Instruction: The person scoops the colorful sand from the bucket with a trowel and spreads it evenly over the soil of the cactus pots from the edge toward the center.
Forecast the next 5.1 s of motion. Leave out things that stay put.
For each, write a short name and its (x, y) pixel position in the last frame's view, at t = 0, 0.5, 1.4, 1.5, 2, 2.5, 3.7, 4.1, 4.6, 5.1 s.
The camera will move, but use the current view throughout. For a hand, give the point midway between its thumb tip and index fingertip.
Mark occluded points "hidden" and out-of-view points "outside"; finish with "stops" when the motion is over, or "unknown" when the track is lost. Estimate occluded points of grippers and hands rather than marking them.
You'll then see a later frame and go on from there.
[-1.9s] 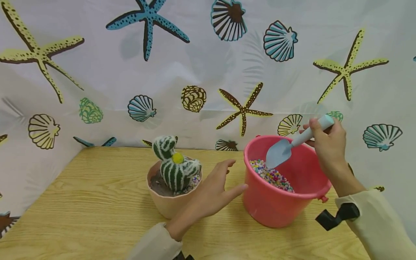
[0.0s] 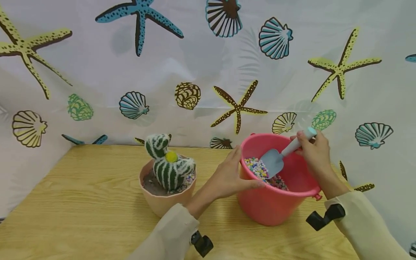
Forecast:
light blue plastic trowel: (281, 156) (274, 153) (280, 157) (280, 157) (282, 153) (284, 149) (279, 146) (271, 147) (261, 150) (253, 152)
left hand: (239, 158) (239, 158) (239, 159) (239, 159) (240, 158) (239, 158) (222, 168) (212, 175) (199, 181) (186, 183)
right hand: (279, 131) (280, 130) (288, 135) (288, 135) (293, 135) (296, 133) (293, 131) (285, 130) (275, 132) (269, 133)

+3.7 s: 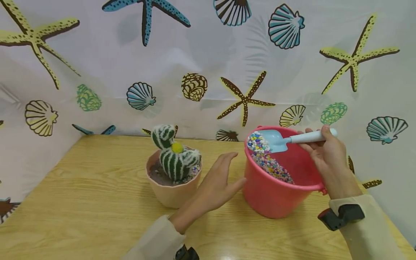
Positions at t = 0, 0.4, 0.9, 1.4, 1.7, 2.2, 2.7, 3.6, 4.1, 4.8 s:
light blue plastic trowel: (286, 140) (278, 141) (267, 144) (260, 146) (256, 146) (248, 148) (243, 150) (240, 150) (237, 149) (233, 151)
left hand: (228, 161) (218, 167) (205, 173) (192, 175) (183, 174) (168, 174) (161, 170) (163, 165) (159, 170) (164, 167)
right hand: (301, 124) (293, 124) (283, 125) (276, 126) (273, 126) (267, 128) (260, 128) (254, 128) (248, 127) (241, 128)

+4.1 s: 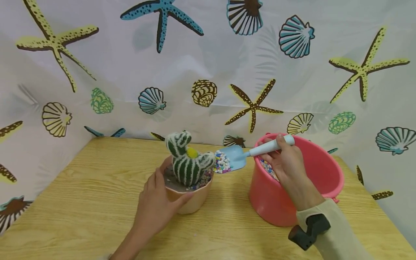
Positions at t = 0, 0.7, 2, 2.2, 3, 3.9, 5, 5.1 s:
light blue plastic trowel: (246, 155) (242, 156) (236, 159) (235, 159) (233, 159) (232, 159) (288, 141) (293, 141)
left hand: (168, 173) (174, 170) (175, 170) (176, 170) (176, 170) (172, 171) (174, 176) (177, 182)
right hand: (257, 133) (251, 134) (244, 134) (241, 133) (237, 130) (237, 131) (301, 116) (306, 116)

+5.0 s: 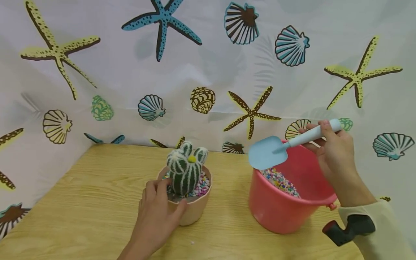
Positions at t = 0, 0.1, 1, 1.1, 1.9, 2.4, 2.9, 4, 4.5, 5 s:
light blue plastic trowel: (285, 146) (290, 146) (306, 162) (307, 163) (304, 168) (309, 173) (300, 165) (289, 166) (294, 162) (297, 160)
left hand: (172, 182) (176, 188) (219, 181) (223, 180) (245, 166) (249, 164) (249, 164) unknown
right hand: (297, 121) (302, 122) (305, 131) (304, 133) (287, 139) (297, 147) (289, 140) (293, 138) (300, 140) (305, 138)

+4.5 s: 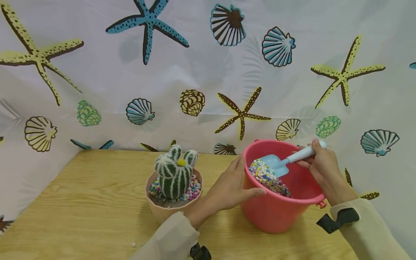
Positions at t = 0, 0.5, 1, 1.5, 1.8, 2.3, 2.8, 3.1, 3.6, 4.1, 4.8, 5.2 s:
light blue plastic trowel: (285, 162) (287, 160) (285, 166) (285, 161) (287, 157) (289, 156) (278, 157) (270, 159) (255, 161) (244, 162) (234, 164) (228, 164)
left hand: (240, 166) (241, 166) (241, 166) (236, 168) (231, 176) (219, 180) (204, 184) (194, 185) (172, 190) (157, 187) (156, 182) (161, 182)
right hand: (289, 139) (295, 138) (288, 140) (292, 138) (295, 137) (299, 138) (289, 137) (283, 139) (268, 138) (258, 138) (242, 139) (237, 141)

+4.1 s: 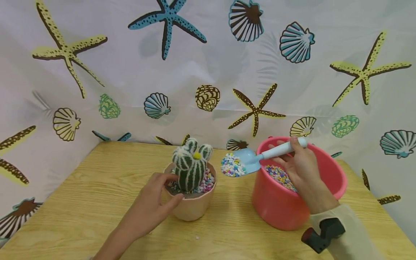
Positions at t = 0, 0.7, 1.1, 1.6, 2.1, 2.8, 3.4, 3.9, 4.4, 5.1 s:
light blue plastic trowel: (258, 158) (248, 159) (242, 159) (240, 159) (236, 161) (236, 159) (230, 164) (230, 159) (238, 156) (249, 151)
right hand: (273, 135) (257, 135) (252, 137) (251, 133) (241, 133) (237, 130) (232, 135) (233, 132) (238, 129) (253, 123)

